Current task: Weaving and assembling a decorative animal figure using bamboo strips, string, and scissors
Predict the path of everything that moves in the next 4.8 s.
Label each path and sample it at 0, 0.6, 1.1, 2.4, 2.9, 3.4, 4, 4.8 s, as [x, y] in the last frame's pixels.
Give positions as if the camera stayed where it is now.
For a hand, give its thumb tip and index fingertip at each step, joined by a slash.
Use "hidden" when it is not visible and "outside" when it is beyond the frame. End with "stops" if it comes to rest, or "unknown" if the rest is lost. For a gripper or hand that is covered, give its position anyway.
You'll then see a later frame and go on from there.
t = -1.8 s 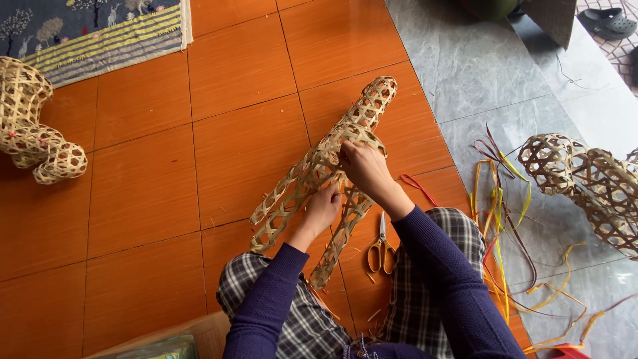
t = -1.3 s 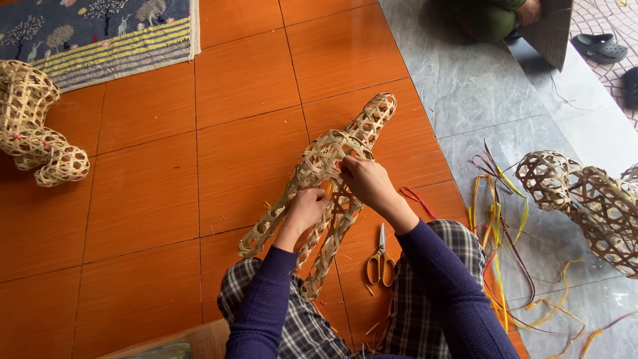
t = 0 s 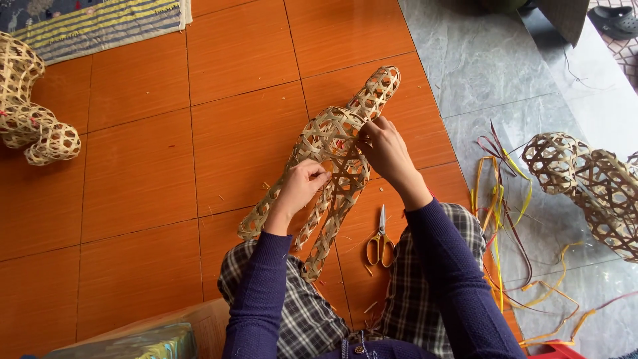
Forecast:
woven bamboo animal figure: [334, 147] [332, 142] [325, 141] [335, 138] [341, 135] [331, 133] [332, 138] [345, 134]
yellow tying string: [329, 170] [331, 158] [332, 149] [328, 191] [337, 188] [333, 191] [333, 197] [346, 191]
left hand: [327, 176]/[326, 181] [322, 155]/[324, 168] [337, 158]/[333, 158] [337, 158]/[330, 160] [326, 149]/[325, 148] [326, 155]/[327, 157] [330, 166]/[328, 173] [330, 168]/[335, 172]
right hand: [357, 146]/[362, 138] [353, 150]/[356, 146] [331, 168]/[336, 166] [332, 167]/[338, 165] [331, 152]/[323, 144] [331, 153]/[335, 152] [339, 144]/[345, 141] [342, 154]/[337, 153]

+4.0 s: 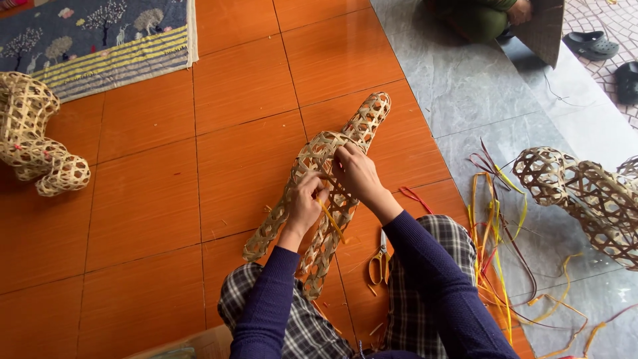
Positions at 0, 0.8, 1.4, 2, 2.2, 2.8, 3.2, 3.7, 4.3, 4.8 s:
woven bamboo animal figure: [327, 160] [339, 156] [335, 158] [332, 159] [329, 160] [332, 157] [337, 157] [340, 157] [340, 160] [334, 164]
yellow tying string: [330, 215] [342, 210] [339, 212] [335, 189] [352, 217] [361, 166] [377, 183] [388, 174] [384, 166] [379, 172]
left hand: [326, 186]/[325, 193] [327, 189]/[332, 192] [323, 178]/[326, 182] [328, 182]/[331, 180] [327, 181]/[329, 180] [330, 182]/[331, 183] [331, 179]/[333, 176] [325, 173]/[327, 166] [320, 189]/[327, 181] [320, 186]/[325, 183]
right hand: [334, 165]/[340, 162] [337, 175]/[333, 174] [332, 197]/[330, 192] [334, 172]/[336, 182] [327, 189]/[329, 165] [334, 187]/[313, 168] [337, 184]/[331, 176] [336, 187]/[330, 184] [337, 184]/[338, 185] [332, 185]/[338, 187]

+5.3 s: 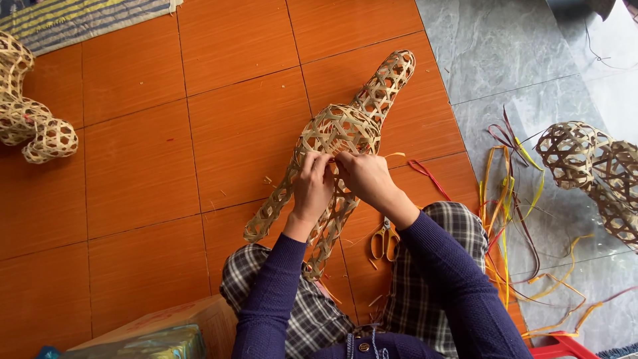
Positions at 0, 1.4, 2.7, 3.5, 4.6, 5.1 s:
yellow-handled scissors: [386, 235] [386, 235] [381, 231] [377, 208] [333, 207] [331, 194]
yellow tying string: [392, 155] [332, 153] [324, 212] [318, 207] [309, 197] [313, 165]
left hand: [326, 169]/[330, 160] [326, 179]/[329, 174] [318, 158]/[318, 159] [310, 157]/[307, 160] [314, 158]/[312, 159] [316, 160]/[313, 163]
right hand: [336, 168]/[345, 169] [347, 144]/[346, 136] [373, 214]/[380, 203] [366, 201]/[372, 205] [355, 193]/[317, 204] [348, 177]/[317, 190]

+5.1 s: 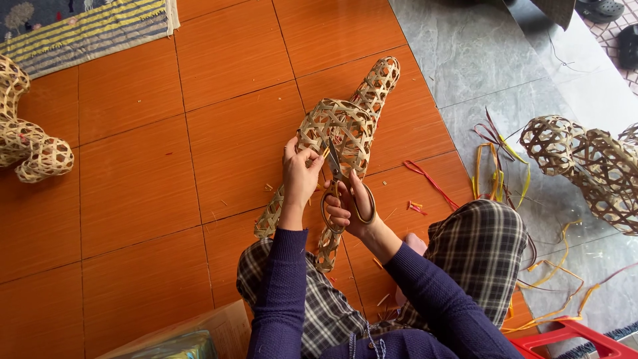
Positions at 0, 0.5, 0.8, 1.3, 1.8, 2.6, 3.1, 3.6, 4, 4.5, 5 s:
woven bamboo animal figure: [338, 135] [344, 136] [344, 136] [345, 135] [349, 135] [343, 135] [343, 135] [343, 135] [343, 135] [338, 139] [314, 120]
yellow-handled scissors: [340, 183] [339, 184] [336, 181] [334, 179] [338, 177] [371, 183] [423, 183] [387, 226] [382, 219] [378, 227] [378, 227]
yellow tying string: [324, 156] [329, 153] [330, 153] [332, 153] [338, 158] [372, 186] [368, 211] stops
left hand: [321, 158]/[319, 161] [325, 157]/[321, 160] [324, 158]/[321, 162] [325, 160]/[321, 164] [329, 162]/[325, 164] [360, 180]/[358, 181] [312, 157]/[316, 162] [288, 163]/[290, 164] [288, 166]/[290, 167] [315, 188]/[289, 161] [308, 168]/[279, 161]
right hand: [353, 170]/[324, 185] [352, 173]/[322, 182] [350, 174]/[322, 181] [353, 173]/[327, 183] [356, 170]/[330, 181] [375, 183]/[356, 188] [409, 178]/[409, 178] [378, 229]/[394, 225] [371, 227]/[382, 223] [358, 216]/[360, 212] [374, 190]/[358, 190]

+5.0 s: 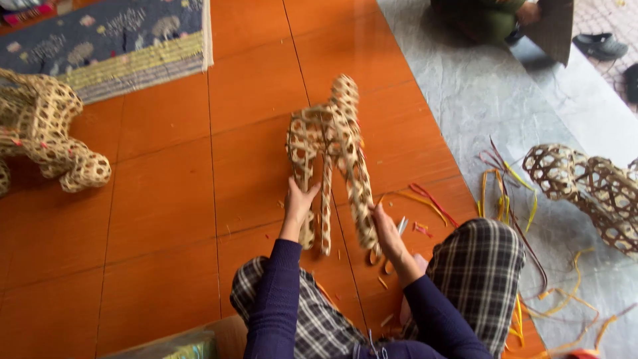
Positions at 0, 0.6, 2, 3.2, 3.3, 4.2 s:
woven bamboo animal figure: [326, 140] [326, 132] [340, 129] [324, 161] [324, 158] [317, 153]
left hand: [318, 182]/[293, 176] [333, 204]/[309, 196] [326, 201]/[333, 201] [314, 212]/[301, 210] [314, 213]/[297, 204] [288, 210]/[281, 201]
right hand: [379, 203]/[365, 205] [372, 205]/[377, 203] [348, 205]/[353, 176] [369, 198]/[373, 189] [369, 200]/[374, 187] [328, 244]/[329, 227]

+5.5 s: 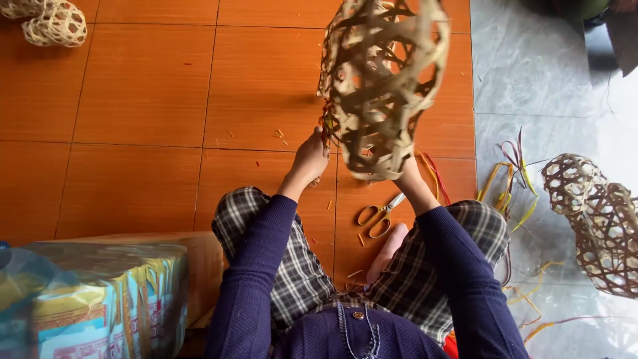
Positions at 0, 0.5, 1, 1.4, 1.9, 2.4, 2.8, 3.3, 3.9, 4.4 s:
woven bamboo animal figure: [374, 90] [367, 79] [376, 78] [349, 77] [354, 74] [358, 75] [355, 74] [356, 85] [347, 90] [356, 93]
left hand: [324, 152]/[318, 128] [335, 151]/[324, 130] [339, 151]/[335, 137] [354, 151]/[351, 146] [363, 121]/[353, 126] [364, 117]/[362, 127] [359, 122]/[351, 130] [302, 126]/[296, 102] [316, 146]/[315, 139] [319, 141]/[317, 132]
right hand: [379, 153]/[378, 147] [389, 146]/[383, 135] [385, 138]/[392, 126] [348, 170]/[358, 140] [348, 156]/[359, 154] [346, 156]/[357, 157] [367, 152]/[387, 144] [370, 144]/[383, 131] [366, 155]/[366, 147] [371, 154]/[367, 147]

